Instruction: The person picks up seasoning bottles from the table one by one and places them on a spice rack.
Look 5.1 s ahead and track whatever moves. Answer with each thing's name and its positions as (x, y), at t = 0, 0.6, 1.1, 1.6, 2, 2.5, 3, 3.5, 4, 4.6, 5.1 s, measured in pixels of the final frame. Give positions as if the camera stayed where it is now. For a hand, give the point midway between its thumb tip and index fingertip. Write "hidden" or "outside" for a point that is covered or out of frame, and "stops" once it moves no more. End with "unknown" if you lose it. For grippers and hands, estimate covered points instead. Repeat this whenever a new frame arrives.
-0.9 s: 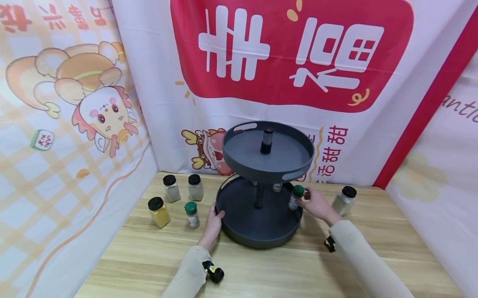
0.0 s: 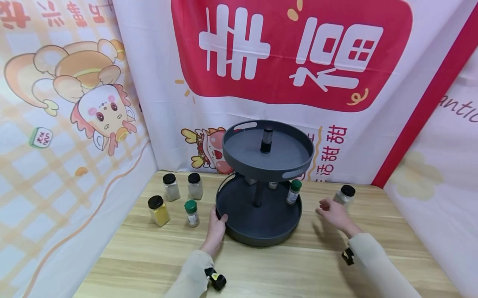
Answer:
left hand: (216, 208) (216, 207) (214, 204) (214, 201) (214, 199) (214, 199) (215, 198) (215, 199) (215, 202) (217, 205) (217, 206)
right hand: (313, 206) (329, 214) (341, 211) (342, 198) (345, 194) (343, 191) (342, 190) (340, 193) stops

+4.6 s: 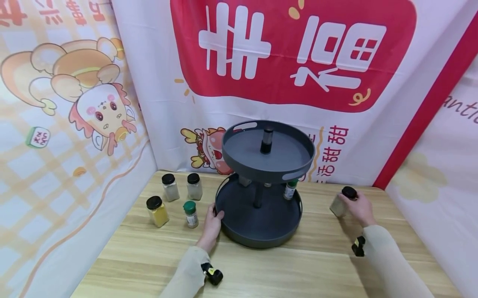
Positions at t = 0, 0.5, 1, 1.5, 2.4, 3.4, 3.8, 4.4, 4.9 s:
black-capped jar of grey spice: (343, 201) (341, 202) (337, 203) (333, 202) (324, 193) (314, 191) (309, 193) (302, 195) (297, 199)
right hand: (341, 195) (340, 196) (334, 195) (331, 194) (321, 185) (310, 183) (305, 183) (297, 188) (291, 190)

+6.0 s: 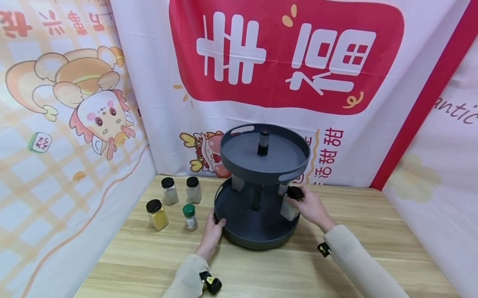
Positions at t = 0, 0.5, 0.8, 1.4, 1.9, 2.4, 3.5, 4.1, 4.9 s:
left hand: (216, 212) (216, 213) (216, 213) (217, 214) (217, 214) (217, 215) (214, 213) (203, 212) (183, 210)
right hand: (286, 194) (285, 192) (285, 193) (285, 196) (286, 195) (285, 193) (291, 184) (302, 170) (311, 148)

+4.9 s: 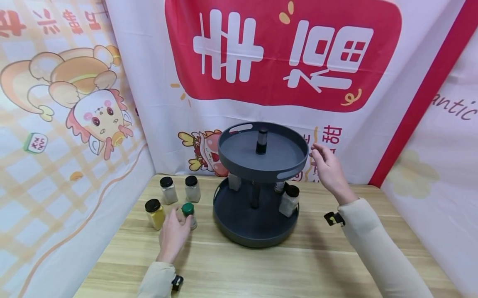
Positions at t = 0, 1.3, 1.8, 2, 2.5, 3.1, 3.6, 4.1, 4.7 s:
green-capped spice bottle: (190, 216) (190, 215) (189, 216) (189, 215) (190, 206) (188, 185) (185, 176) (185, 163) (187, 153)
left hand: (181, 210) (190, 210) (190, 212) (190, 212) (189, 201) (189, 181) (185, 168) (185, 154) (187, 144)
right hand: (309, 146) (300, 141) stops

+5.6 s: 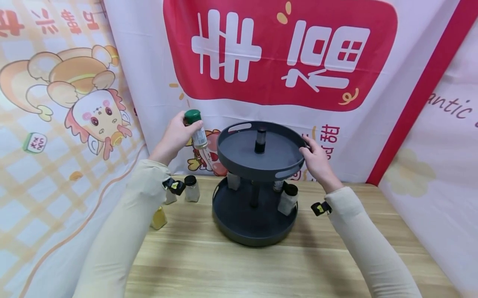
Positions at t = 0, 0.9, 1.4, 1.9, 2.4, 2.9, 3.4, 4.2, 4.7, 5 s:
green-capped spice bottle: (196, 128) (224, 122) (234, 126) (235, 129) (233, 128) (233, 128) stops
left hand: (196, 119) (225, 112) (234, 119) (235, 121) (233, 120) (233, 120) (231, 118) (225, 116) (211, 126) (203, 136)

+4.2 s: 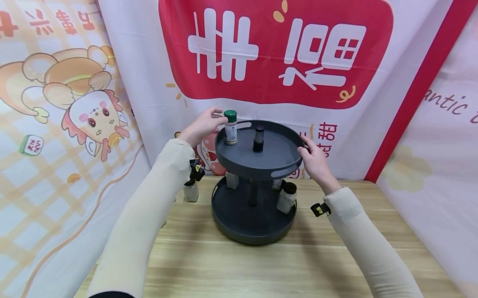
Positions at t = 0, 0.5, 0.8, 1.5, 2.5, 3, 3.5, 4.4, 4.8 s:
left hand: (222, 115) (208, 125) (201, 136) (186, 183) (155, 198) (152, 203) (154, 209) (156, 209) (157, 207)

